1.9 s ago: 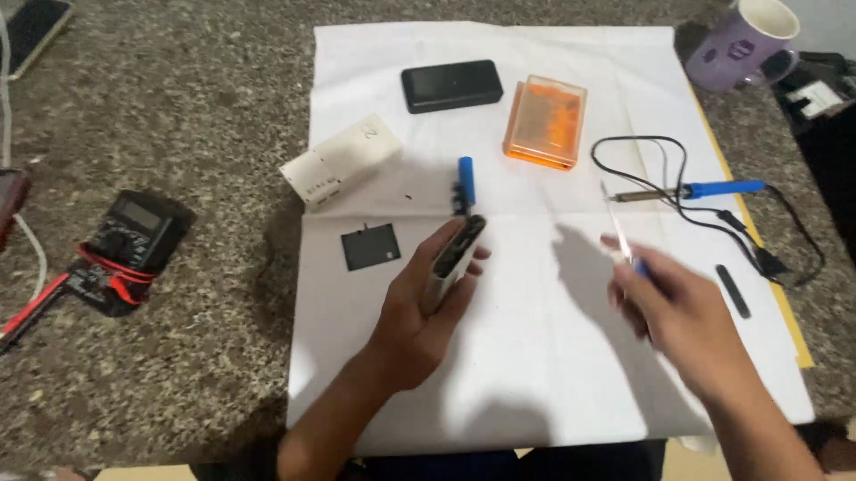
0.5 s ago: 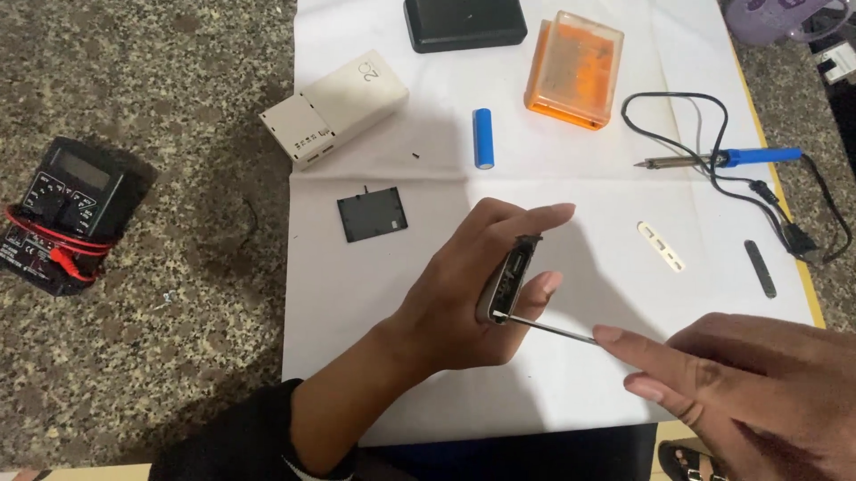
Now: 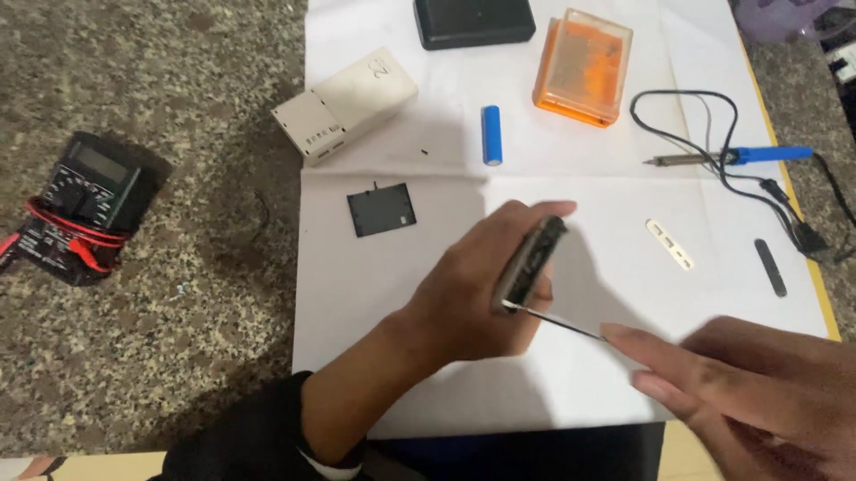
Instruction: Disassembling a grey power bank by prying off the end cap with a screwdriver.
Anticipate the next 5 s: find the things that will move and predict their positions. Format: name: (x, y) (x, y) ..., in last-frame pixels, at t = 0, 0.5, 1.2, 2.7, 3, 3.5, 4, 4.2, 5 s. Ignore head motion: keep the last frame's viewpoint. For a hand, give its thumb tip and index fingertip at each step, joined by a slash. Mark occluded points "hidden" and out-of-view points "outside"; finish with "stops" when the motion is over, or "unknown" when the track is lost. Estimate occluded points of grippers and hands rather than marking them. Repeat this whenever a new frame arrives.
grey power bank: (528, 265) (527, 267) (518, 261) (501, 261) (472, 231) (474, 235) (478, 244) (483, 248) (468, 227)
blue-handled screwdriver: (595, 335) (600, 332) (593, 337) (805, 424) (727, 369) (737, 374) (714, 364) (674, 337) (628, 269)
black plastic end cap frame: (538, 257) (539, 258) (529, 249) hidden (469, 194) (467, 196) (484, 209) (490, 214) (469, 171)
left hand: (536, 268)/(569, 211) (540, 265)/(570, 218) (530, 261)/(566, 221) (532, 261)/(544, 219) (516, 239)/(520, 199) (514, 240)/(521, 203) (514, 249)/(522, 211) (516, 255)/(526, 215) (511, 246)/(518, 197)
right hand: (652, 376)/(603, 325) (654, 365)/(608, 317) (643, 367)/(596, 325) (743, 421)/(756, 424) (725, 391)/(717, 385) (726, 399)/(730, 398) (628, 404)/(680, 416) (642, 380)/(666, 396) (629, 292)/(633, 268)

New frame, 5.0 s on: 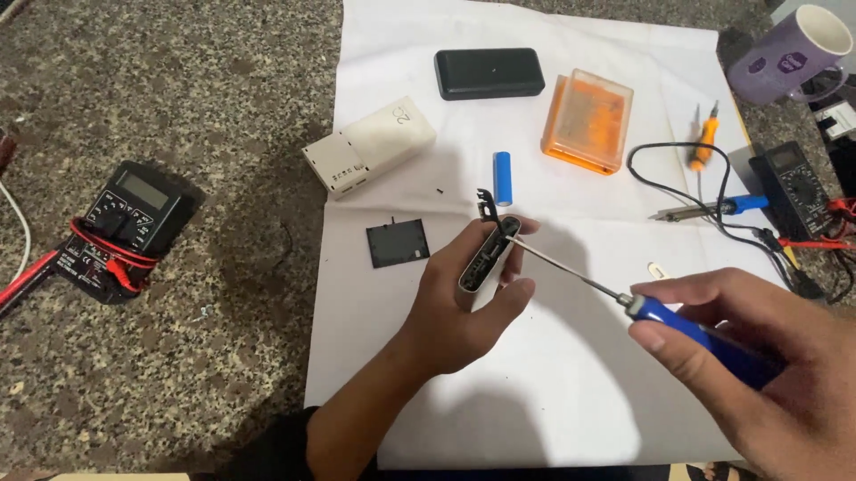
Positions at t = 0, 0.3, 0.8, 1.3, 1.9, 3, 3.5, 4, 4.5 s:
grey power bank: (487, 261) (491, 262) (505, 282) (504, 281) (506, 282) (510, 280) (511, 282) (506, 281) (510, 288)
blue-handled screwdriver: (635, 306) (632, 299) (653, 302) (641, 325) (637, 334) (635, 344) (632, 350) (656, 326) (657, 356)
black plastic end cap frame: (490, 210) (495, 212) (512, 237) (513, 232) (512, 232) (521, 230) (529, 231) (521, 237) (525, 267)
left hand: (527, 279)/(534, 235) (531, 284)/(537, 233) (539, 304)/(546, 252) (528, 294)/(548, 250) (528, 296)/(550, 255) (527, 297)/(551, 260) (529, 297)/(553, 264) (526, 298)/(551, 259) (541, 301)/(530, 237)
right hand: (636, 328)/(640, 305) (634, 318)/(635, 289) (648, 312)/(653, 273) (635, 338)/(649, 300) (633, 346)/(644, 317) (628, 350)/(650, 320) (633, 357)/(643, 333) (655, 344)/(667, 309) (657, 380)/(662, 330)

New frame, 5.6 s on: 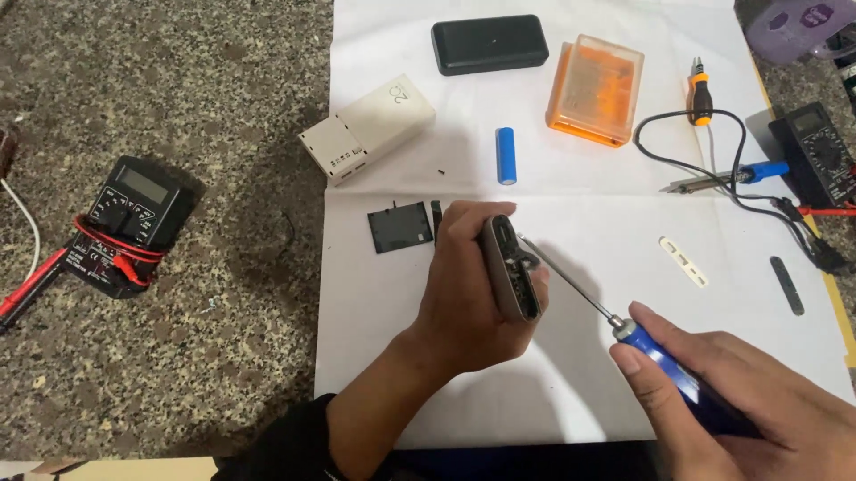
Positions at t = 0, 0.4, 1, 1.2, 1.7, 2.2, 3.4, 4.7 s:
grey power bank: (510, 269) (514, 273) (519, 270) (513, 264) (520, 267) (525, 255) (528, 258) (535, 306)
blue-handled screwdriver: (623, 329) (610, 326) (598, 334) (606, 331) (595, 326) (589, 310) (589, 317) (622, 324)
black plastic end cap frame: (526, 259) (532, 263) (539, 259) (533, 250) (544, 254) (553, 221) (560, 222) (559, 270)
left hand: (538, 275)/(501, 210) (540, 276)/(506, 215) (537, 278)/(500, 212) (535, 266)/(496, 207) (539, 269)/(503, 215) (530, 273)/(502, 212) (539, 275)/(508, 208) (565, 333)/(580, 284)
right hand: (617, 338)/(633, 303) (607, 338)/(624, 305) (600, 335)/(616, 311) (606, 338)/(621, 315) (593, 336)/(610, 312) (588, 319)/(605, 307) (582, 323)/(606, 316) (647, 336)/(616, 279)

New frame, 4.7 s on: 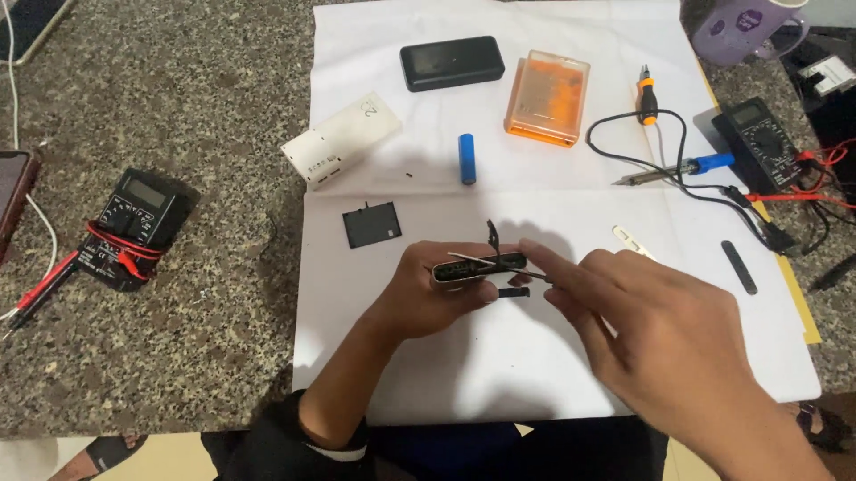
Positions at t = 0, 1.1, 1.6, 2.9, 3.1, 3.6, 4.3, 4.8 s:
grey power bank: (475, 271) (464, 266) (468, 268) (496, 269) (495, 265) (500, 268) (486, 280) (479, 261)
blue-handled screwdriver: (542, 278) (506, 265) (513, 266) (560, 266) (569, 256) (589, 233) (578, 222) (587, 210)
black plastic end cap frame: (494, 239) (494, 220) (497, 218) (537, 211) (530, 205) (524, 206) (497, 236) (495, 214)
left hand: (497, 291)/(515, 253) (475, 234)/(489, 255) (478, 229)/(491, 256) (539, 274)/(515, 259) (538, 271)/(513, 253) (535, 275)/(505, 259) (527, 288)/(503, 264) (517, 276)/(492, 251)
right hand: (565, 288)/(533, 239) (520, 270)/(506, 246) (512, 269)/(502, 253) (563, 246)/(540, 243) (541, 236)/(537, 238) (527, 236)/(536, 246) (511, 242)/(549, 253) (518, 227)/(499, 203)

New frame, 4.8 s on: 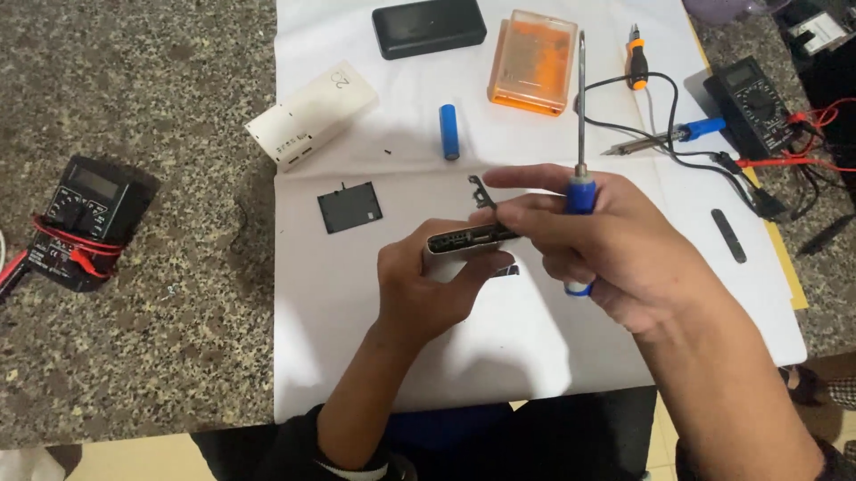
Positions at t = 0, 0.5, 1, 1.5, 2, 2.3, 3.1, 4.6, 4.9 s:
grey power bank: (467, 246) (456, 243) (426, 244) (407, 235) (445, 256) (477, 289) (506, 293) (506, 270) (485, 275)
blue-handled screwdriver: (580, 187) (594, 172) (753, 214) (574, 255) (597, 280) (666, 281) (639, 258) (605, 343) (649, 280)
black plastic end cap frame: (481, 195) (521, 217) (544, 194) (565, 172) stops
left hand: (507, 260)/(480, 234) (489, 251)/(467, 234) (452, 236)/(430, 231) (373, 198)/(385, 187) (409, 230)/(396, 197) (538, 359)/(363, 260) (539, 287)/(507, 231) (551, 312)/(446, 209) (530, 306)/(421, 216)
right hand: (506, 208)/(486, 182) (550, 153)/(531, 183) (708, 186)/(709, 183) (527, 245)/(533, 215) (537, 262)/(528, 276) (596, 242)/(593, 292) (597, 261)/(579, 229) (565, 377)/(569, 336) (536, 319)/(581, 263)

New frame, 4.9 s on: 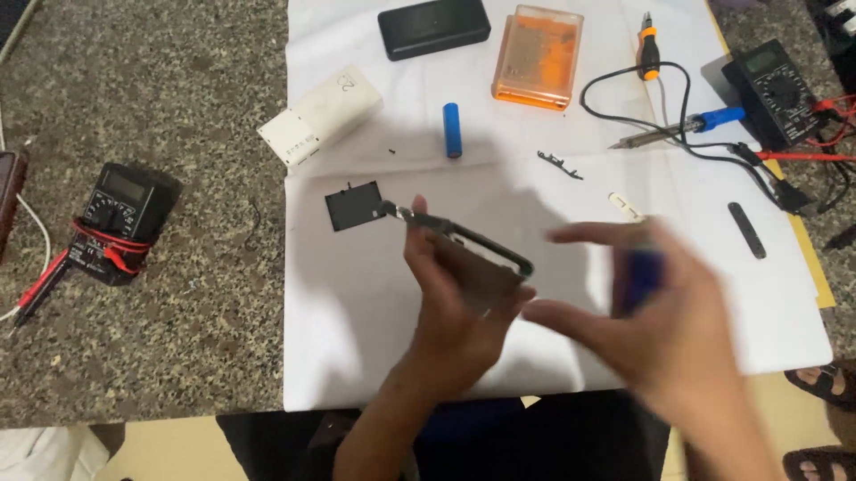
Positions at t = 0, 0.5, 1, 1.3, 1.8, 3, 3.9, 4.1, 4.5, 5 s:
grey power bank: (479, 265) (476, 262) (466, 268) (469, 263) (457, 261) (446, 265) (469, 267) (477, 277) (490, 288) (489, 289)
blue-handled screwdriver: (639, 267) (549, 262) (534, 265) (534, 269) (511, 275) (496, 285) (475, 229) (498, 231) (529, 242) (528, 265)
left hand: (523, 294)/(417, 208) (505, 269)/(435, 212) (448, 261)/(401, 244) (455, 234)/(412, 242) (429, 234)/(392, 262) (419, 247)/(392, 270) (456, 270)/(414, 253) (456, 282)/(417, 268) (532, 363)/(445, 290) (515, 298)/(467, 279)
right hand: (527, 307)/(572, 251) (482, 271)/(495, 246) (467, 275)/(480, 254) (477, 268)/(489, 248) (462, 263)/(475, 254) (450, 259)/(463, 250) (464, 349)/(447, 252) (454, 348)/(462, 257) (474, 354)/(492, 257) (502, 309)/(507, 254)

